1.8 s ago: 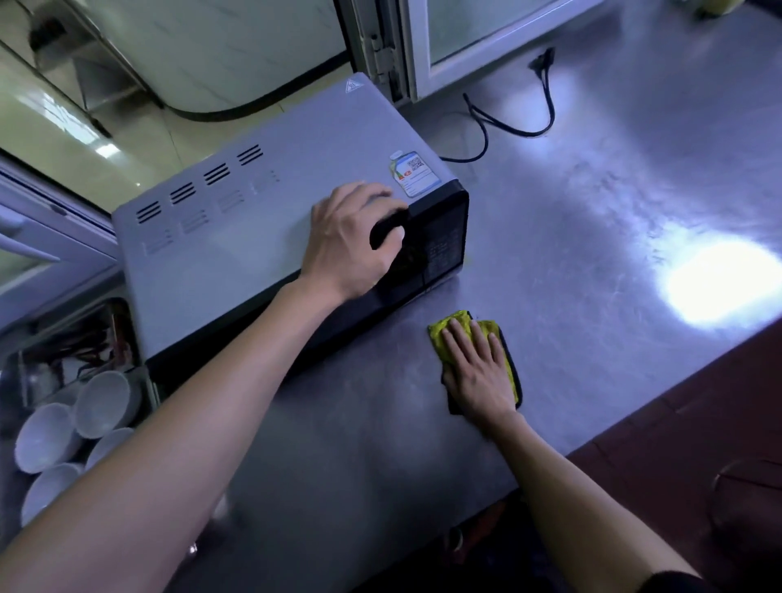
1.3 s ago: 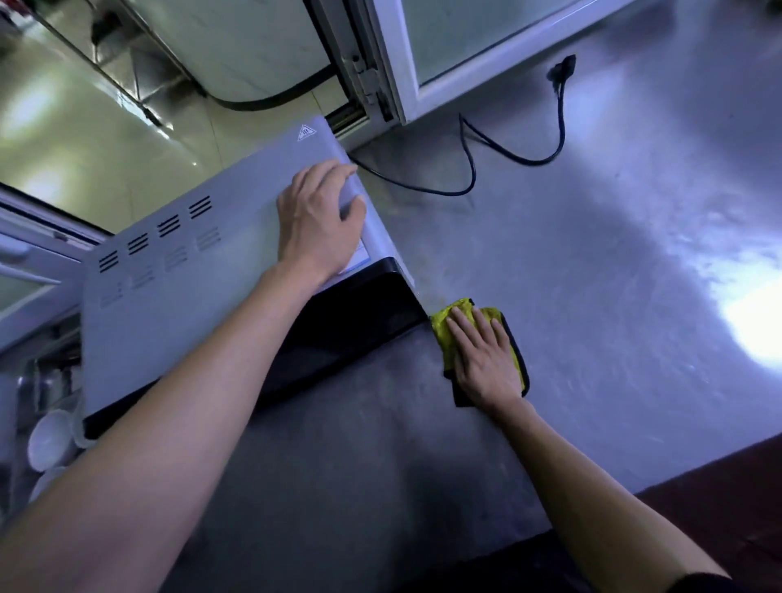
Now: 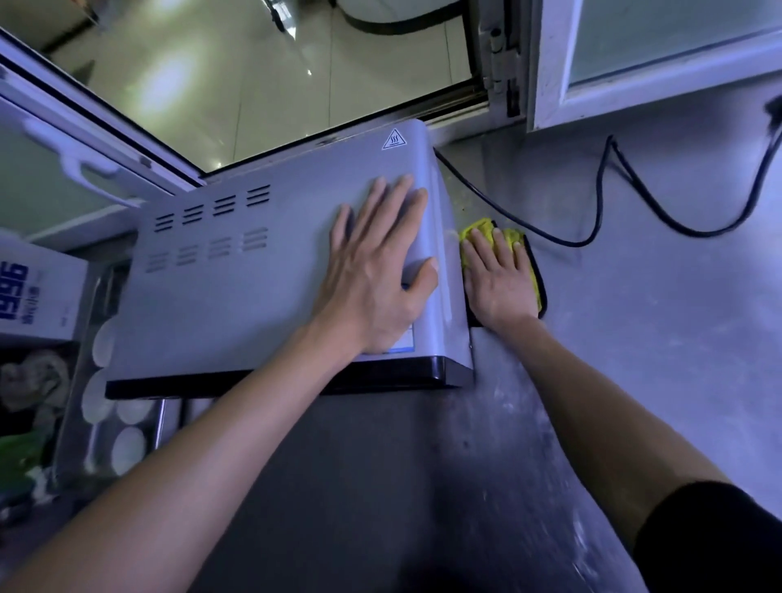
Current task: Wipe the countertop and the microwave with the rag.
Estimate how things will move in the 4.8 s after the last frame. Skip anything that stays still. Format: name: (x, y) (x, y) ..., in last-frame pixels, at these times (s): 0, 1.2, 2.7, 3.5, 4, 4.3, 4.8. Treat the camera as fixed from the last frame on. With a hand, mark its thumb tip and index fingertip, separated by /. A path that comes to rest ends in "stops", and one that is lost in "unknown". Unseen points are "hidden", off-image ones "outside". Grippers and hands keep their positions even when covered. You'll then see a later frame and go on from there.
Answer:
yellow and black rag: (501, 267) (500, 256) (645, 395) (447, 425) (314, 486) (358, 509) (531, 555)
left hand: (427, 258)/(416, 192) (427, 258)/(416, 193) (575, 414)/(581, 378) (329, 537)/(337, 511) (221, 589)/(238, 565) (251, 586)/(262, 559) outside
right hand: (471, 276)/(475, 245) (472, 258)/(469, 227) (619, 413)/(636, 372) (399, 456)/(412, 412) (257, 540)/(262, 489) (315, 566)/(309, 519) outside/(493, 574)

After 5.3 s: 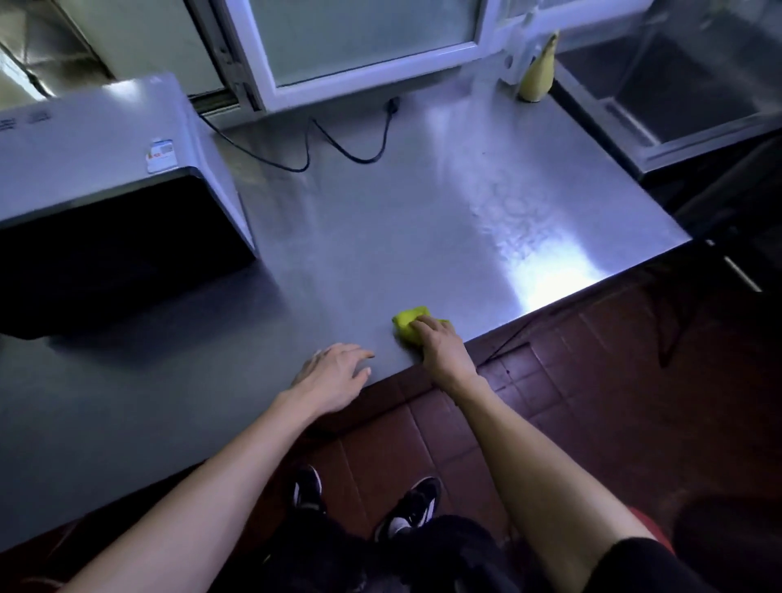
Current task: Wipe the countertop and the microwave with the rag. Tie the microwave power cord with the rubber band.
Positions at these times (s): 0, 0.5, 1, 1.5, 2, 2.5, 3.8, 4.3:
yellow and black rag: (415, 326) (497, 262) (498, 237) (493, 233) stops
black power cord: (325, 136) (325, 136) (325, 136) (325, 136) (325, 136) (323, 123) (311, 79) (322, 64)
left hand: (369, 366)/(372, 350) (438, 294)/(442, 282) (453, 251)/(455, 243) (427, 209)/(422, 202) (330, 159)/(317, 147) (307, 136)/(308, 140) (316, 103)/(296, 87) (311, 89)/(309, 101)
right hand: (431, 352)/(415, 334) (521, 286)/(498, 268) (503, 248)/(496, 242) (459, 193)/(453, 185) (386, 154)/(380, 147) (351, 140)/(345, 136) (344, 19)/(344, 28) (368, 6)/(365, 21)

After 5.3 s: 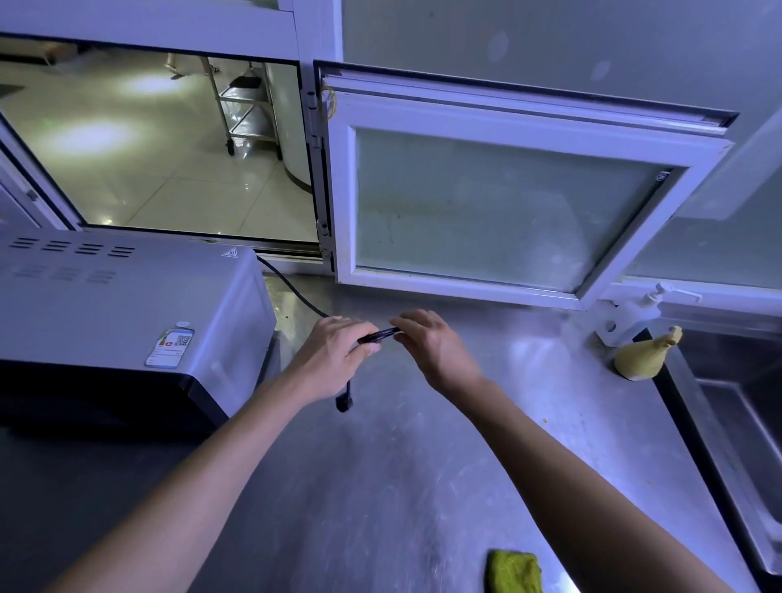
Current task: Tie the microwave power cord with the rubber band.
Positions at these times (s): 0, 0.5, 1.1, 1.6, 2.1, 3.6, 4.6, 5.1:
black power cord: (376, 336) (370, 312) (361, 272) (355, 277) (331, 268) (280, 163) (326, 263) (333, 285)
yellow rubber band: (330, 104) (330, 104) (330, 104) (330, 104) (330, 104) (324, 89) (378, 276) (394, 297)
left hand: (377, 343)/(372, 341) (368, 316)/(370, 301) (330, 285)/(333, 291) (351, 296)/(345, 298) (317, 279)/(329, 282) (267, 168)/(283, 191) (311, 270)/(317, 287) (321, 292)/(324, 310)
right hand: (398, 336)/(394, 322) (389, 315)/(389, 318) (387, 281)/(382, 294) (381, 260)/(371, 269) (354, 245)/(345, 257) (330, 96)/(330, 111) (382, 275)/(382, 282) (396, 299)/(392, 305)

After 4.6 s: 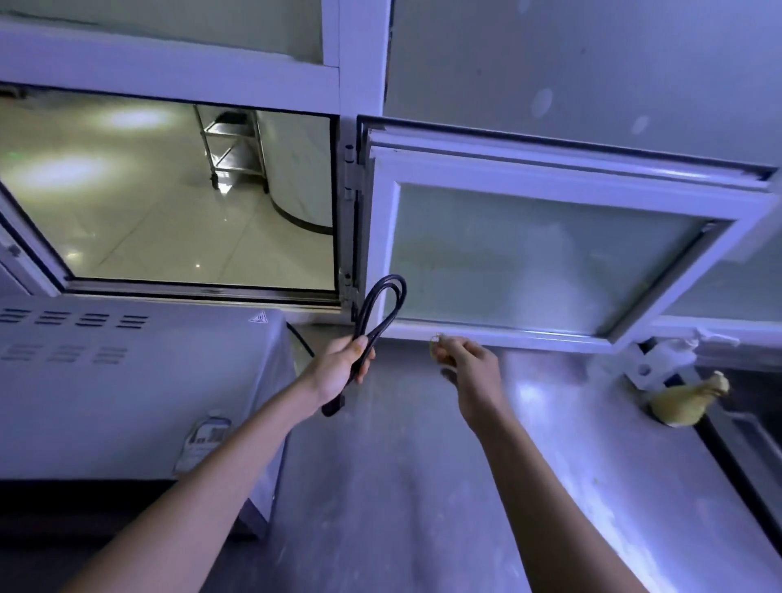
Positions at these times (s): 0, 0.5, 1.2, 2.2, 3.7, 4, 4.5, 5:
black power cord: (370, 328) (379, 351) (376, 364) (373, 373) (385, 391) stops
yellow rubber band: (435, 344) (451, 366) (437, 375) (431, 374) (418, 381) (404, 388) (408, 387) (395, 387)
left hand: (360, 339)/(369, 359) (369, 363)/(376, 384) (368, 374)/(373, 394) (365, 381)/(370, 401) (376, 395)/(367, 414) stops
right hand: (439, 342)/(440, 351) (454, 368)/(451, 374) (436, 374)/(436, 384) (431, 394)/(427, 374) (411, 374)/(411, 374) (397, 379)/(407, 384) (399, 376)/(401, 383) (386, 379)/(386, 389)

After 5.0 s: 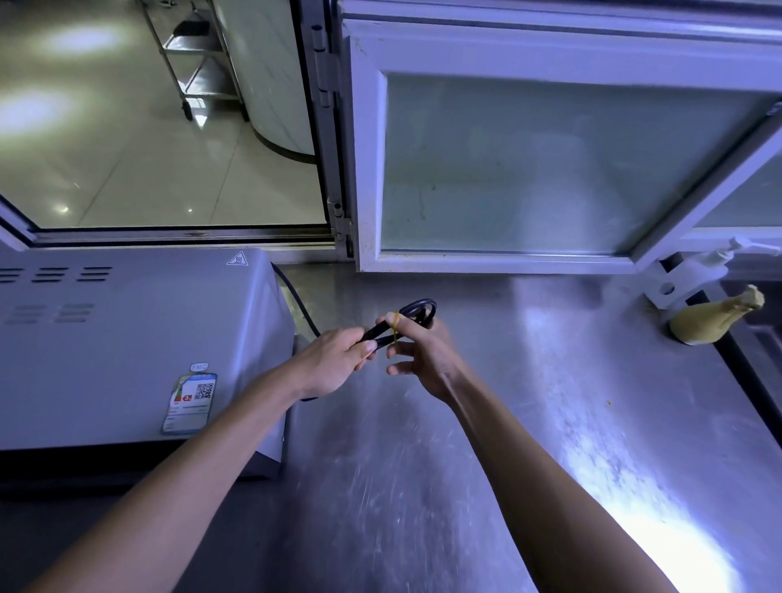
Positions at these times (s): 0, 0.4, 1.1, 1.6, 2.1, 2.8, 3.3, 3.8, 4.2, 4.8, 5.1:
black power cord: (385, 333) (384, 328) (386, 322) (371, 307) (364, 298) (378, 309) (383, 331) (390, 344) (393, 351) stops
yellow rubber band: (396, 325) (389, 328) (398, 320) (372, 313) (380, 326) (407, 331) (417, 341) (412, 354) (435, 369) (433, 360) (438, 364)
left hand: (373, 338)/(365, 360) (373, 337)/(367, 357) (377, 326)/(371, 349) (365, 314)/(371, 332) (359, 309)/(366, 324) (372, 319)/(375, 334) (371, 337)/(377, 342) (365, 340)/(378, 338) (348, 334)/(372, 341) (348, 341)/(368, 348) (349, 342)/(371, 350)
right hand: (385, 318)/(386, 327) (382, 331)/(382, 330) (402, 334)/(399, 322) (388, 338)/(383, 325) (388, 360)/(386, 367) (442, 321)/(417, 320) (460, 319)/(414, 316) (450, 335)/(413, 342) (435, 343)/(413, 351) (420, 354)/(410, 357) (426, 351)/(412, 355)

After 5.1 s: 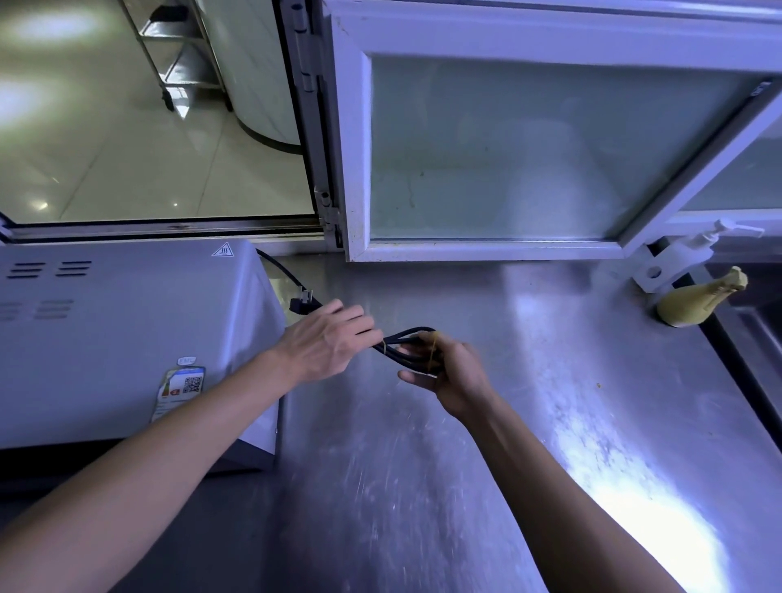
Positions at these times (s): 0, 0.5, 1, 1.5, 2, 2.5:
black power cord: (386, 346) (387, 358) (388, 355) (385, 344) (391, 335) (385, 322)
yellow rubber band: (430, 352) (423, 363) (395, 355) (394, 343) (402, 338) (392, 323)
left hand: (340, 332)/(362, 340) (347, 330)/(360, 345) (352, 330)/(364, 343) (371, 341)/(373, 339) (385, 334)/(389, 328) (380, 323)/(386, 314)
right hand: (417, 339)/(404, 344) (422, 347)/(408, 357) (406, 344)/(403, 353) (407, 330)/(399, 337) (410, 336)/(402, 332) (395, 329)/(395, 317)

